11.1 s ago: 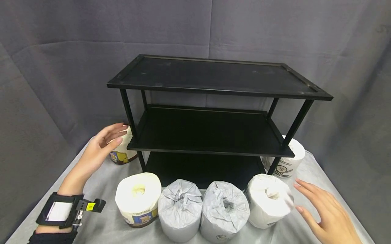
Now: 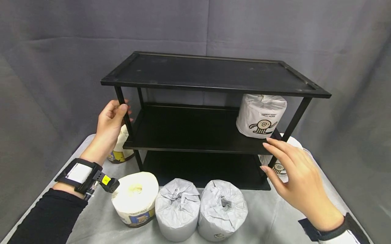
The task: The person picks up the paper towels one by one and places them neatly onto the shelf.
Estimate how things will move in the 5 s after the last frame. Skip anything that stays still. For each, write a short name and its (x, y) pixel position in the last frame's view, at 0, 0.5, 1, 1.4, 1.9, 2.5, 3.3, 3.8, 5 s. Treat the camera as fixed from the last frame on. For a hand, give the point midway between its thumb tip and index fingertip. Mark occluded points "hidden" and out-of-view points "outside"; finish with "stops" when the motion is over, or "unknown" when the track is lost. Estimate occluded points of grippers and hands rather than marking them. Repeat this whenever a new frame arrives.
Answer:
gray wrapped paper roll with cartoon print: (222, 210) (222, 210) (222, 210) (222, 210) (222, 210) (221, 210) (221, 211) (225, 208) (238, 190)
right hand: (260, 153) (253, 183) (244, 204) (234, 213) (228, 218) (226, 218) (227, 217) (230, 217) (248, 200)

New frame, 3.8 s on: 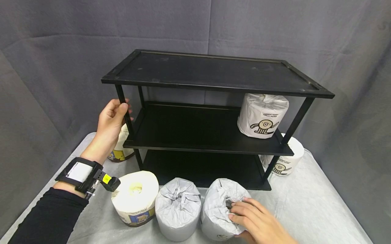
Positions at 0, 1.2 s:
gray wrapped paper roll with cartoon print: (225, 209) (239, 190)
right hand: (230, 217) (249, 201)

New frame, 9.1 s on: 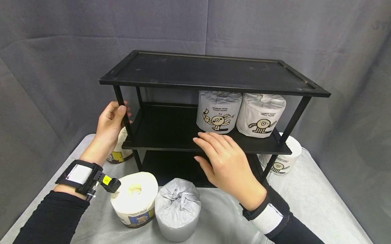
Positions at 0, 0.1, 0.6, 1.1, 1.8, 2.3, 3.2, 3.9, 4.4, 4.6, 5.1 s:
gray wrapped paper roll: (177, 209) (177, 209) (177, 209) (177, 209) (177, 209) (177, 209) (178, 211) (179, 210) (184, 203) (186, 197) (188, 178)
right hand: (197, 145) (195, 152) (183, 185) (175, 209) (174, 219) (178, 218) (179, 220) (176, 222) (180, 212) (184, 204) (189, 187)

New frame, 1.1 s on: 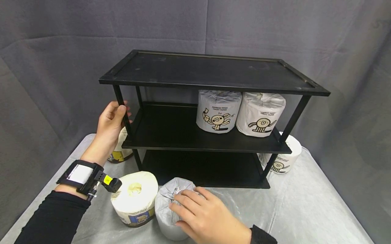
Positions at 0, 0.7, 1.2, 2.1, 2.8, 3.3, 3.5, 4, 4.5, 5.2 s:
gray wrapped paper roll: (177, 209) (177, 208) (177, 208) (178, 210) (179, 210) (184, 203) (186, 196) (188, 177) (192, 156) (192, 139)
right hand: (175, 208) (174, 218) (178, 218) (179, 220) (176, 221) (180, 212) (184, 204) (189, 186) (195, 166) (191, 147)

